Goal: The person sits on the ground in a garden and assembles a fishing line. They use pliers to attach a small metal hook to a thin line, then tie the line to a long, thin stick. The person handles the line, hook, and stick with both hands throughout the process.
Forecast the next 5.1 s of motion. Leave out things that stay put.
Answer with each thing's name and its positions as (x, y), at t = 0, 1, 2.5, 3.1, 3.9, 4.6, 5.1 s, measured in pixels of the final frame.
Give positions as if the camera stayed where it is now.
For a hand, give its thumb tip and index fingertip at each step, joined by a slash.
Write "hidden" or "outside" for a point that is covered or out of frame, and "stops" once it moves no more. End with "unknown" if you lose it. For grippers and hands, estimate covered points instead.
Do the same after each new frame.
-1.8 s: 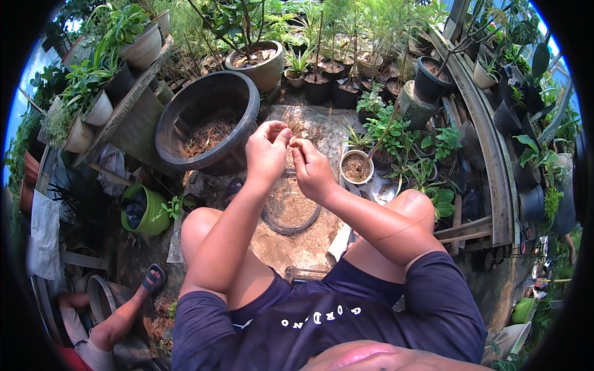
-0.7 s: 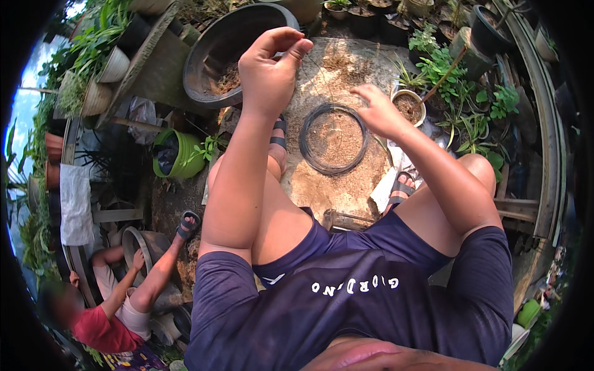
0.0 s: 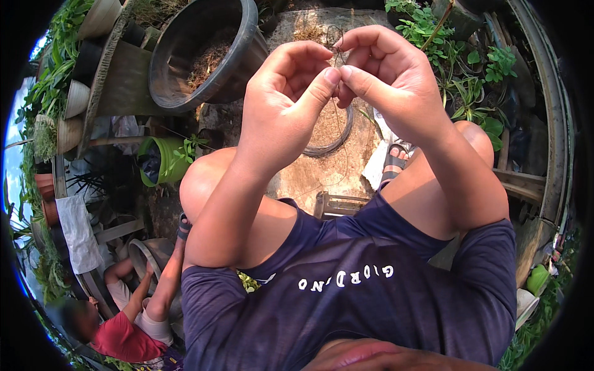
thin dark wire with looped end: (335, 54) (382, 45) (405, 78) (398, 85) (315, 45) (274, 216) (360, 36)
left hand: (336, 71)/(328, 54) (353, 40)/(364, 58) (139, 21)/(158, 16) (355, 48)/(344, 56) (304, 48)/(308, 39) (278, 290)/(267, 281) (222, 183)/(222, 162)
right hand: (346, 71)/(338, 55) (387, 48)/(384, 39) (413, 76)/(408, 81) (409, 72)/(396, 75) (324, 68)/(327, 63) (316, 33)/(322, 35) (361, 38)/(369, 36)

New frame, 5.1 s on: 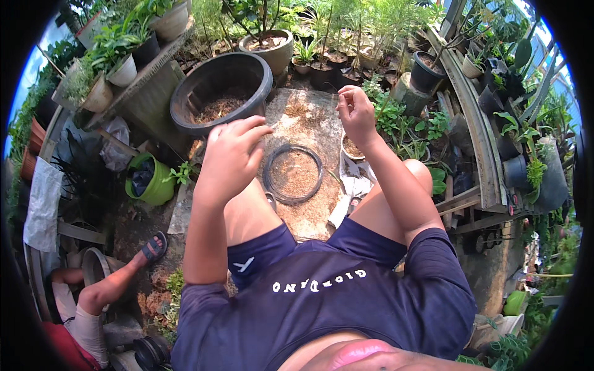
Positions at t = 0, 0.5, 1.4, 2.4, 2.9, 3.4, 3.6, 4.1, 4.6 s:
thin dark wire with looped end: (340, 98) (354, 104) (330, 98) (327, 107) (323, 99) (321, 99) (325, 103) (325, 99) (328, 92)
left hand: (261, 148)/(266, 136) (350, 108)/(352, 104) (328, 103)/(328, 101) (329, 122)/(330, 119) (326, 102)/(336, 105) (320, 105)/(322, 109) (325, 110)/(325, 114) (320, 101)/(330, 110) (323, 101)/(333, 107)
right hand: (340, 99)/(344, 98) (356, 110)/(358, 105) (335, 98)/(333, 94) (328, 101)/(327, 97) (325, 94)/(326, 92) (321, 89)/(320, 90) (325, 93)/(323, 95) (327, 95)/(328, 94) (333, 87)/(329, 87)

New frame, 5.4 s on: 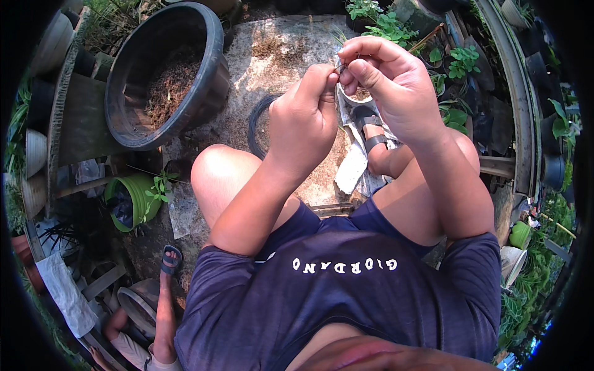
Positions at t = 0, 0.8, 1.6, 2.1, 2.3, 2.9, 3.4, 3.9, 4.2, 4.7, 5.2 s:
thin dark wire with looped end: (341, 68) (347, 79) (354, 72) (353, 81) (354, 76) (357, 75) (352, 74) (347, 80) (338, 84) (349, 99) (353, 105)
left hand: (335, 79)/(334, 75) (336, 86)/(338, 80) (348, 96)/(346, 90) (347, 94)/(344, 90) (343, 89)/(340, 82) (342, 86)/(339, 81) (341, 87)/(337, 81) (334, 90)/(338, 86) (328, 98)/(331, 92) (331, 101)/(336, 94) (338, 107)/(337, 99)
right hand: (353, 66)/(340, 56) (366, 76)/(349, 63) (369, 66)/(357, 65) (358, 94)/(356, 75) (363, 92)/(359, 71) (356, 89)/(349, 59) (353, 82)/(345, 62) (353, 88)/(351, 71) (346, 84)/(345, 74) (366, 82)/(336, 80) (369, 94)/(346, 90)

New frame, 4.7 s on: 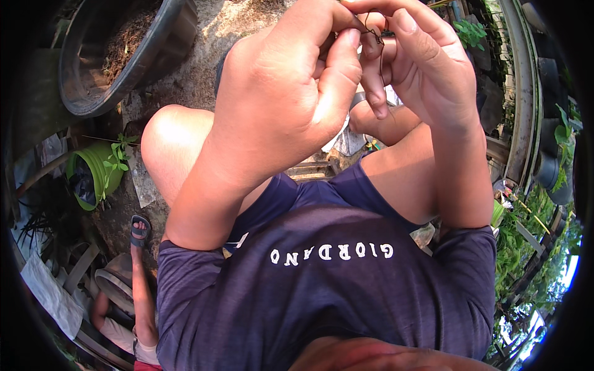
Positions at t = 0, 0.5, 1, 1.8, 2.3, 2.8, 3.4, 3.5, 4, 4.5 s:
thin dark wire with looped end: (374, 35) (379, 45) (376, 50) (382, 46) (401, 63) (394, 39) (391, 42) (393, 37) (392, 52) (306, 8)
left hand: (345, 34)/(353, 26) (354, 45)/(352, 34) (367, 45)/(371, 45) (335, 53)/(364, 63) (377, 55)/(403, 80) (369, 36)/(389, 28) (390, 60)/(387, 42) (394, 63)/(392, 48) (373, 40)/(390, 62) outside/(302, 13)
right hand: (408, 18)/(357, 6) (414, 34)/(369, 23) (400, 43)/(372, 31) (407, 40)/(381, 23) (427, 55)/(402, 29) (420, 47)/(400, 20) (416, 41)/(382, 17) (412, 42)/(382, 23) (442, 60)/(406, 31) (476, 155)/(476, 150)

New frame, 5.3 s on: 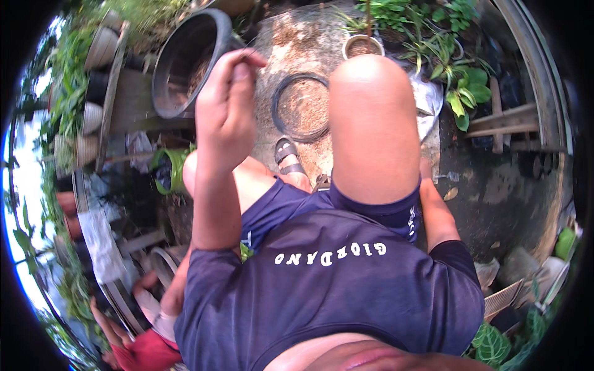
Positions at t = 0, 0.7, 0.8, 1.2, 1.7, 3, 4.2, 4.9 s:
thin dark wire with looped end: (208, 57) (184, 65) (176, 68) (187, 70) (219, 69) (223, 75) (225, 82) (240, 82)
yellow and green pliers: hidden (336, 30) (276, 43) (258, 49) (262, 54) (266, 61) (261, 61) (284, 60)
left hand: (244, 65)/(262, 60) (183, 80)/(200, 84) (175, 83)/(189, 85) (183, 91)/(189, 88) (179, 97)/(188, 92) (181, 102)/(190, 94) (190, 106)/(193, 96) (202, 111)/(197, 95)
right hand: (413, 167)/(414, 161) (380, 94)/(342, 61) (335, 80)/(299, 64) (295, 75)/(272, 65) (283, 83)/(273, 70) (271, 92)/(254, 74) (262, 85)/(245, 66) (267, 98)/(280, 65)

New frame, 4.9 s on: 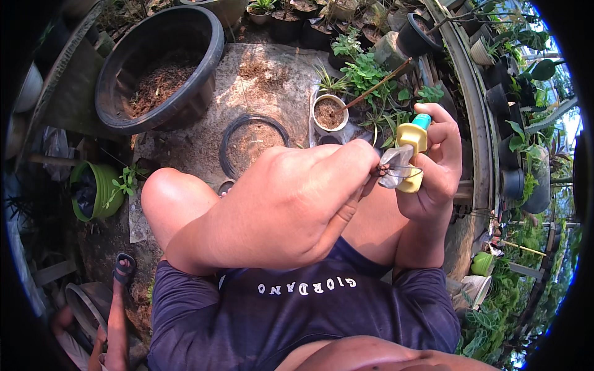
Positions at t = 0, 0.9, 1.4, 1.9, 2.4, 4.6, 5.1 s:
thin dark wire with looped end: (394, 171) (397, 179) (387, 156) (369, 133) (368, 131) hidden hidden
yellow and green pliers: (407, 159) (408, 167) (404, 154) (422, 126) hidden hidden hidden
left hand: (363, 189)/(366, 167) (365, 182)/(370, 173) (362, 157)/(370, 156) (360, 136)/(362, 156) (349, 144)/(361, 170) (313, 159)/(311, 176) (318, 163)/(310, 170)
right hand: (374, 180)/(401, 159) (378, 180)/(404, 165) (386, 171)/(394, 157) (419, 169)/(419, 152) (384, 197)/(384, 198) unknown

